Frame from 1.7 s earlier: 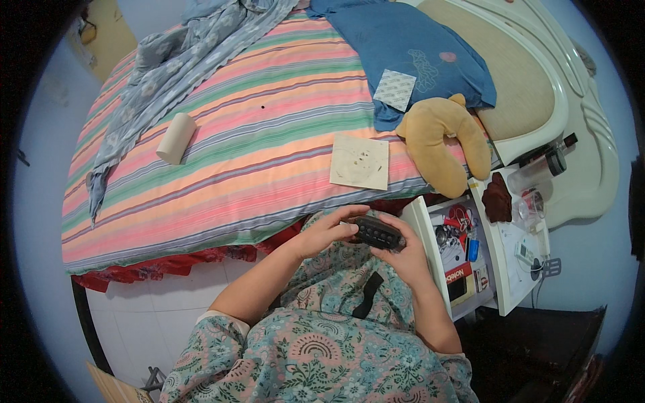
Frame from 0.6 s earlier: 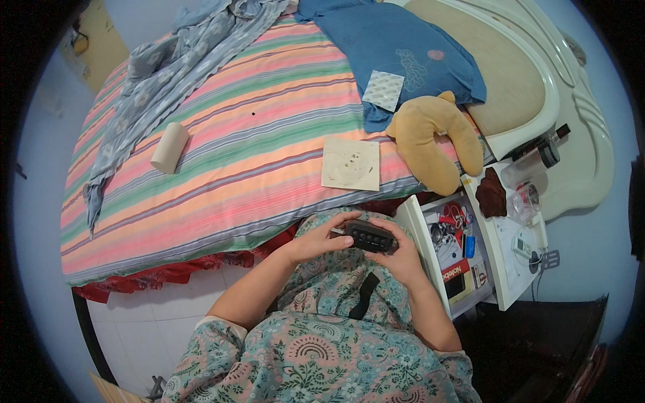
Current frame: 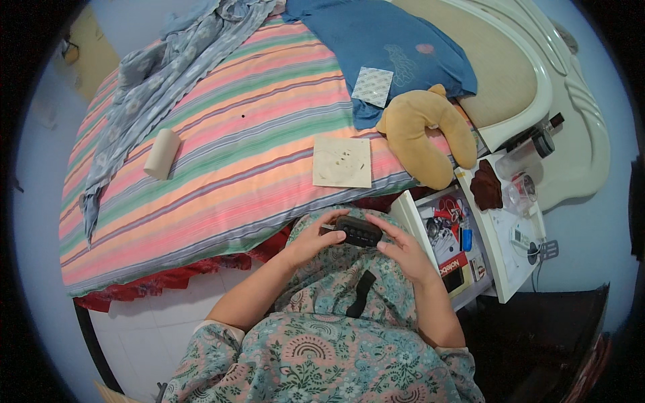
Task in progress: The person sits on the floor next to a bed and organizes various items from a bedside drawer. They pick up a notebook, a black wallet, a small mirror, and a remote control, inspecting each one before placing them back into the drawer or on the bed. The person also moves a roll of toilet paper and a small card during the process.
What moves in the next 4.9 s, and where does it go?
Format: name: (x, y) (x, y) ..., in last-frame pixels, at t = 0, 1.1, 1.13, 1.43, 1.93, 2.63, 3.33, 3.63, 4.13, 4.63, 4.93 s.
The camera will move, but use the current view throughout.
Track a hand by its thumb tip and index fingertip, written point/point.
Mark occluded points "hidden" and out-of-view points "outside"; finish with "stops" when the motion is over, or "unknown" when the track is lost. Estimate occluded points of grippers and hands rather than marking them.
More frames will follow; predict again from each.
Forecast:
left hand: (344, 234)/(348, 211) (344, 230)/(346, 209) (344, 230)/(346, 210) (345, 230)/(347, 209) (346, 231)/(347, 209) (346, 234)/(345, 210) (346, 233)/(347, 211) (346, 233)/(345, 210) (347, 230)/(345, 210) (349, 236)/(345, 211) (354, 243)/(346, 209)
right hand: (377, 248)/(369, 218) (376, 232)/(366, 215) (376, 232)/(366, 215) (377, 231)/(366, 214) (375, 233)/(366, 212) (371, 233)/(364, 215) (370, 231)/(363, 215) (368, 231)/(363, 213) (374, 227)/(364, 212) (366, 228)/(363, 211) (361, 234)/(362, 213)

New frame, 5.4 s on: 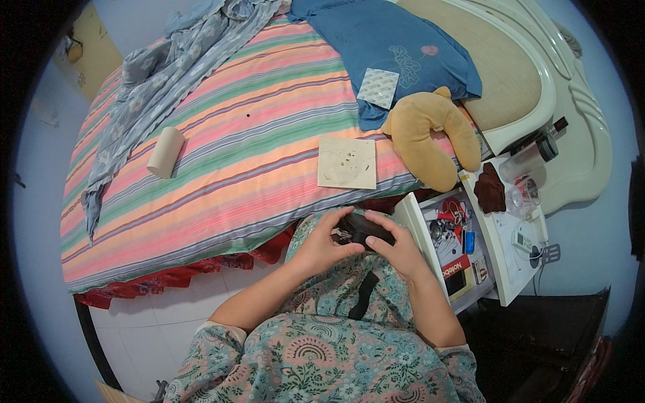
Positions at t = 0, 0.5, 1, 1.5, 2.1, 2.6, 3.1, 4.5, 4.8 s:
black device with buckle strap: (364, 231) (366, 230) (367, 230) (367, 229) (368, 230) (364, 233) (362, 233) (242, 190) (232, 190)
stained square of tissue paper: (347, 163) (347, 163) (347, 163) (347, 163) (347, 163) (347, 163) hidden (347, 162) (355, 138)
left hand: (362, 250)/(352, 208) (363, 257)/(352, 208) (366, 261)/(352, 206) (368, 258)/(353, 205) (357, 235)/(352, 210) (354, 237)/(356, 212) (345, 239)/(354, 214) (217, 199)/(238, 187) (206, 201)/(227, 189)
right hand: (368, 240)/(367, 217) (368, 245)/(372, 213) (370, 246)/(376, 210) (370, 245)/(375, 210) (375, 242)/(379, 209) (374, 251)/(378, 221) (374, 255)/(376, 221) (365, 160)/(362, 157) (375, 143)/(370, 142)

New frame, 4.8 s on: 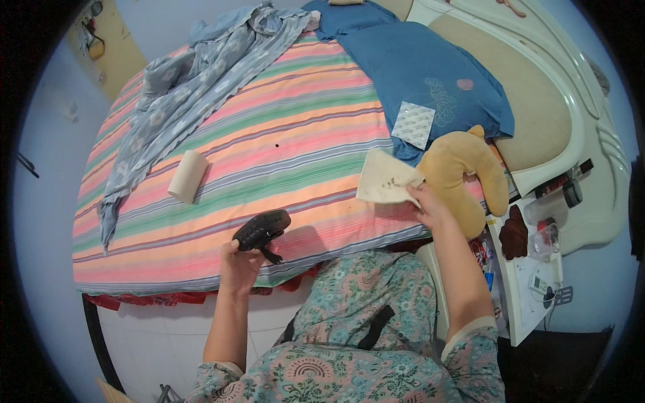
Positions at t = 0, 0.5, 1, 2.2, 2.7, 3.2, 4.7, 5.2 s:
black device with buckle strap: (261, 230) (245, 226) (239, 230) (237, 187) stops
stained square of tissue paper: (389, 179) (372, 167) stops
left hand: (234, 241)/(255, 227) (222, 236)/(241, 222) (215, 240)/(234, 228) (213, 199)/(232, 186) stops
right hand: (408, 184)/(402, 182) (406, 175)/(407, 177) (334, 225)/(357, 196) (393, 163)/(393, 154) (297, 219)/(296, 201) (297, 158)/(300, 158) (396, 150)/(395, 148) (378, 137)/(379, 135)

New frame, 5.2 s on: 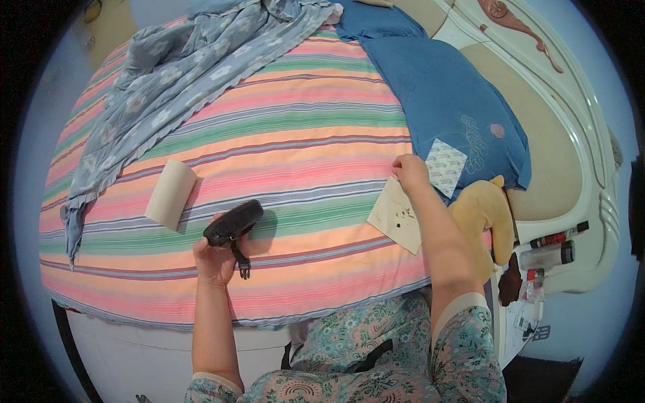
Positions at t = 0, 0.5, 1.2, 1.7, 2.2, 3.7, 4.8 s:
black device with buckle strap: (233, 223) (234, 224) (241, 230) (241, 226) (239, 222) (225, 222) (412, 338)
flat silver printed packet: (445, 167) (445, 167) (445, 167) (445, 167) (445, 167) (489, 174) (492, 196)
left hand: (204, 239)/(221, 213) (204, 240)/(221, 213) (211, 244)/(227, 217) (212, 241)/(229, 215) (208, 237)/(225, 211) (196, 235)/(216, 217) (402, 351)/(406, 320)
right hand: (396, 167)/(397, 165) (369, 167)/(370, 165) (321, 133)/(321, 131) (285, 166)/(286, 162) (415, 185)/(418, 189) (487, 179)/(486, 181) (501, 332)/(503, 328)

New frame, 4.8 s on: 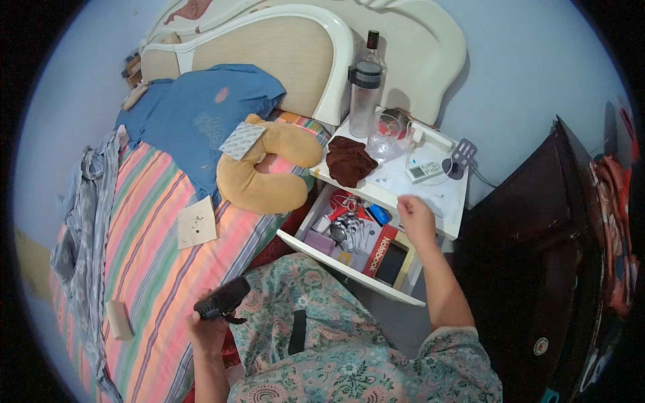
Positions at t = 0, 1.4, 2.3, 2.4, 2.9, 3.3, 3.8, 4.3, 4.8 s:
black device with buckle strap: (222, 299) (239, 292) (283, 280) (291, 280) (277, 291) (271, 294) (275, 295) (278, 293) (277, 284)
left hand: (195, 313)/(210, 290) (212, 304)/(224, 284) (268, 287)/(270, 271) (275, 287)/(275, 271) (260, 303)/(259, 281) (255, 308)/(256, 284) (261, 308)/(257, 285) (269, 306)/(261, 286) (262, 306)/(250, 276)
right hand: (398, 206)/(399, 200) (383, 220)/(384, 218) (403, 219)/(403, 215) (397, 234)/(397, 227) (300, 278)/(289, 266) (285, 291)/(282, 267) (284, 294)/(279, 272) (292, 291)/(284, 273) (296, 274)/(285, 264)

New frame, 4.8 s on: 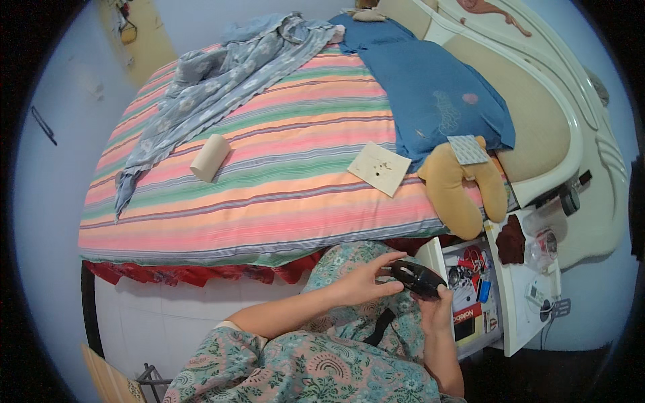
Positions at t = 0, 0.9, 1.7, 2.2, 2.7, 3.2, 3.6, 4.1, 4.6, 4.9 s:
black device with buckle strap: (418, 280) (425, 264) (444, 281) (450, 289) (443, 283) (447, 302) (461, 323) (474, 350) (466, 348) (474, 344)
toilet paper roll: (210, 158) (210, 158) (210, 158) (210, 158) (210, 158) (238, 144) (395, 172) (532, 297) (539, 303) (543, 305)
left hand: (402, 287)/(405, 255) (282, 147)/(280, 145) (361, 154)/(357, 154) (364, 161)/(360, 154) (215, 177)/(192, 162) (235, 159)/(217, 146) (369, 182)/(364, 134) (514, 300)/(544, 274) (522, 307)/(550, 297) (506, 327)/(536, 299)
right hand: (439, 287)/(427, 269) (448, 269)/(437, 257) (466, 288)/(456, 275) (471, 293)/(458, 283) (464, 292)/(452, 279) (464, 315)/(459, 300) (473, 335)/(470, 320) (484, 362)/(482, 348) (473, 367)/(476, 355) (483, 362)/(486, 349)

